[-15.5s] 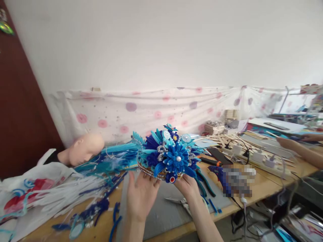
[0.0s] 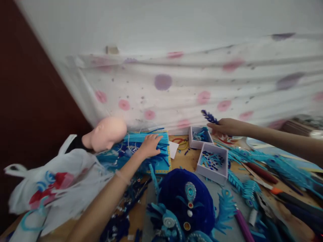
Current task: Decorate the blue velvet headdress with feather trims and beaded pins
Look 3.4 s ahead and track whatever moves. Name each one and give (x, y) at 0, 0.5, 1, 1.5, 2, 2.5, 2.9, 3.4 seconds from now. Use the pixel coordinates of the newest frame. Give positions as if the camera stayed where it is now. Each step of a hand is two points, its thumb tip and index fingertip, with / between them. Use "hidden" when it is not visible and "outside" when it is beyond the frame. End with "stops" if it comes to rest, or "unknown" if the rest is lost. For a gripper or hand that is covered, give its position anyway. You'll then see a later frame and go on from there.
dark blue feather trim: (209, 118) (220, 149) (255, 110) (262, 122) (227, 135) (263, 180) hidden hidden
dark blue feather trim: hidden hidden (217, 159) (220, 162) (174, 133) (200, 157) hidden hidden
white square box of beads: (212, 163) (212, 163) (239, 131) (243, 138) (212, 152) (208, 161) (204, 171) (204, 171)
left hand: (161, 149)/(163, 137) (162, 139)/(168, 136) (191, 139)/(192, 137) (210, 161)/(214, 160) (170, 137)/(171, 140) (181, 142)/(189, 143) unknown
right hand: (205, 124)/(216, 136) (215, 157)/(223, 162) (257, 122)/(258, 131) (261, 132)/(260, 139) (229, 144)/(233, 151) unknown

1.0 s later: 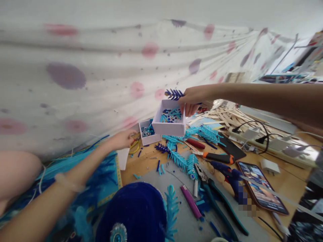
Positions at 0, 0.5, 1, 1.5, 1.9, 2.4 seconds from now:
dark blue feather trim: (175, 95) (184, 103) (164, 123) (181, 174) hidden hidden
dark blue feather trim: (163, 149) (166, 150) (101, 145) hidden hidden hidden
white square box of beads: (170, 118) (177, 121) (158, 144) (151, 159) (141, 180) (141, 180)
left hand: (133, 140)/(138, 135) (160, 152)/(163, 149) (103, 150)/(106, 153) (37, 199)/(66, 186) unknown
right hand: (178, 105)/(181, 113) (186, 112)/(186, 118) (167, 132)/(171, 137) unknown

